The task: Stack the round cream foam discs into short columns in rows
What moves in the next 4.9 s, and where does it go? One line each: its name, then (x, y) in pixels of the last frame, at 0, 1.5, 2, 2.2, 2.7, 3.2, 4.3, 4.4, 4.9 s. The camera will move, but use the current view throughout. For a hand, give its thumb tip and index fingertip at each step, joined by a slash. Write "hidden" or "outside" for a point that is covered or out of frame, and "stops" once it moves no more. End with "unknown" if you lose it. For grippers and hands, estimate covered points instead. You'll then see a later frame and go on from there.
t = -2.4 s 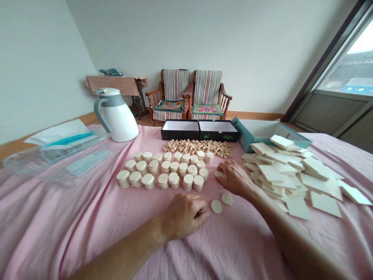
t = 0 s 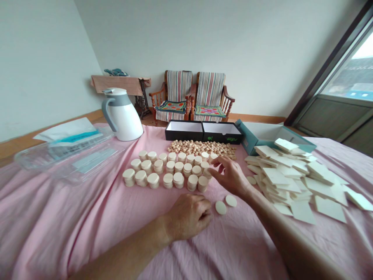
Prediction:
round cream foam disc: hidden hidden (234, 175) (234, 175) (234, 175) (234, 173) (214, 167) stops
right hand: (212, 169)/(213, 168) (210, 164)/(204, 161) (248, 164)/(242, 165) (254, 173)/(250, 176) (250, 173)/(245, 174) (236, 175)/(234, 173) (217, 171)/(213, 165) (221, 170)/(218, 166) (245, 187)/(240, 183)

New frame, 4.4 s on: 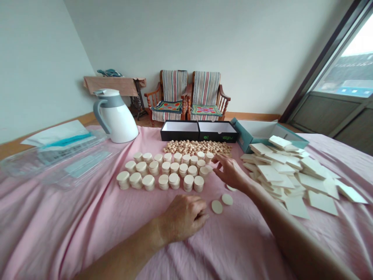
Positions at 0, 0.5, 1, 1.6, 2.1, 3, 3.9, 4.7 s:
round cream foam disc: (227, 199) (227, 199) (227, 199) (227, 199) (227, 199) (227, 199) (213, 164) (210, 165)
round cream foam disc: (231, 187) (231, 187) (231, 187) (231, 187) (230, 185) (211, 166) hidden hidden
round cream foam disc: hidden (238, 182) (236, 175) (210, 165) (210, 167) hidden hidden hidden
right hand: (217, 169)/(213, 165) (241, 185)/(236, 181) (237, 176)/(235, 174) (218, 169)/(212, 164) (234, 187)/(229, 183) (225, 183)/(224, 180) (214, 168)/(216, 165) (226, 213)/(215, 204)

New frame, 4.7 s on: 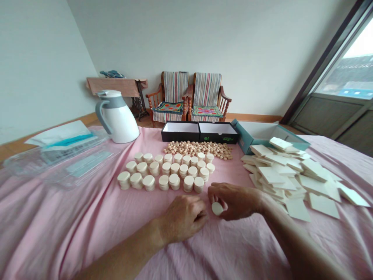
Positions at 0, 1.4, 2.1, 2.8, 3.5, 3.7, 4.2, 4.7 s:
round cream foam disc: (217, 208) (210, 164) hidden hidden hidden hidden hidden hidden
left hand: (204, 217)/(201, 221) (204, 218)/(198, 221) (204, 216)/(194, 222) (205, 222)/(195, 228) stops
right hand: (226, 215)/(215, 205) (221, 170)/(214, 164) (224, 168)/(218, 167) (224, 168)/(219, 167) (216, 170)/(209, 162) (213, 170)/(206, 163) stops

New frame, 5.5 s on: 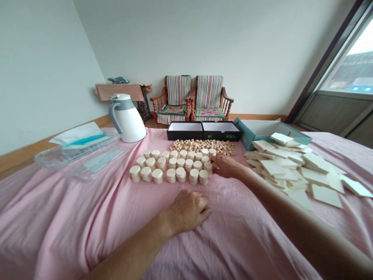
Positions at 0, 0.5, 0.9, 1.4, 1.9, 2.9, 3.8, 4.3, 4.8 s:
short stack of cream discs: (214, 164) (220, 164) (179, 188) (179, 194) (179, 195) (176, 192) (176, 191) (169, 189) (163, 188)
left hand: (209, 210)/(202, 214) (202, 216)/(196, 218) (168, 206)/(165, 211) (171, 202)/(168, 205) (178, 199)/(182, 191) (178, 194)/(173, 190) (176, 198)/(174, 182) (166, 197)/(164, 183) (159, 192)/(156, 182)
right hand: (215, 169)/(212, 164) (221, 166)/(218, 165) (182, 195)/(177, 189) (188, 194)/(179, 190) (194, 198)/(187, 187) (208, 203)/(200, 198) (192, 202)/(182, 184) (182, 200)/(173, 185) (190, 188)/(182, 180)

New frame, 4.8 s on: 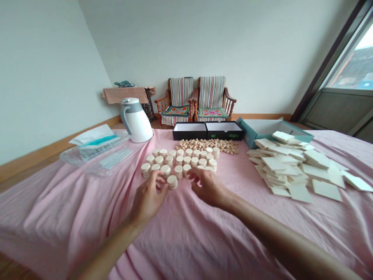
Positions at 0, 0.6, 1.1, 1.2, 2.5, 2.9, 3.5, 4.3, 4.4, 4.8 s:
short stack of cream discs: (216, 152) (215, 152) (220, 154) (221, 151) (184, 183) (182, 181) stops
left hand: (168, 185)/(165, 176) (171, 187)/(168, 176) (171, 186)/(169, 177) (171, 186)/(169, 177) (182, 199)/(194, 194) (180, 198)/(191, 193) (180, 198)/(190, 199) (174, 191)/(182, 188) (173, 190)/(182, 188) (178, 198)/(178, 211)
right hand: (196, 182)/(188, 175) (216, 158)/(214, 152) (219, 157)/(221, 156) (220, 156)/(218, 153) (196, 192)/(188, 181) (195, 191)/(186, 183) (202, 194)/(187, 188) (198, 191)/(185, 180) (198, 190)/(185, 180) (199, 190)/(200, 195)

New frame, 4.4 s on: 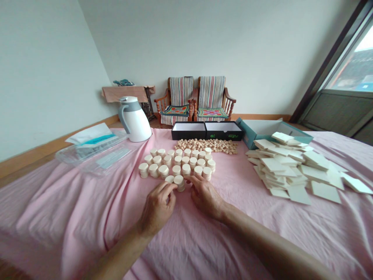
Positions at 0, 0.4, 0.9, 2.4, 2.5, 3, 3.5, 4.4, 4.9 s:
bunch of square cream foam tiles: (276, 166) (276, 166) (276, 166) (276, 166) (276, 166) (276, 166) (276, 166) (276, 166) (265, 170)
left hand: (171, 191)/(179, 189) (176, 199)/(176, 213) (176, 199)/(176, 210) (234, 192)/(239, 201) (231, 190)/(237, 199) (225, 185)/(230, 192) (225, 186)/(230, 193) (290, 182)/(274, 149) (269, 182)/(252, 153)
right hand: (196, 191)/(183, 181) (198, 191)/(199, 197) (212, 194)/(209, 193) (235, 192)/(235, 191) (237, 193)/(236, 191) (241, 194)/(238, 193) (300, 168)/(292, 163) (275, 150)/(274, 140) (271, 162)/(267, 150)

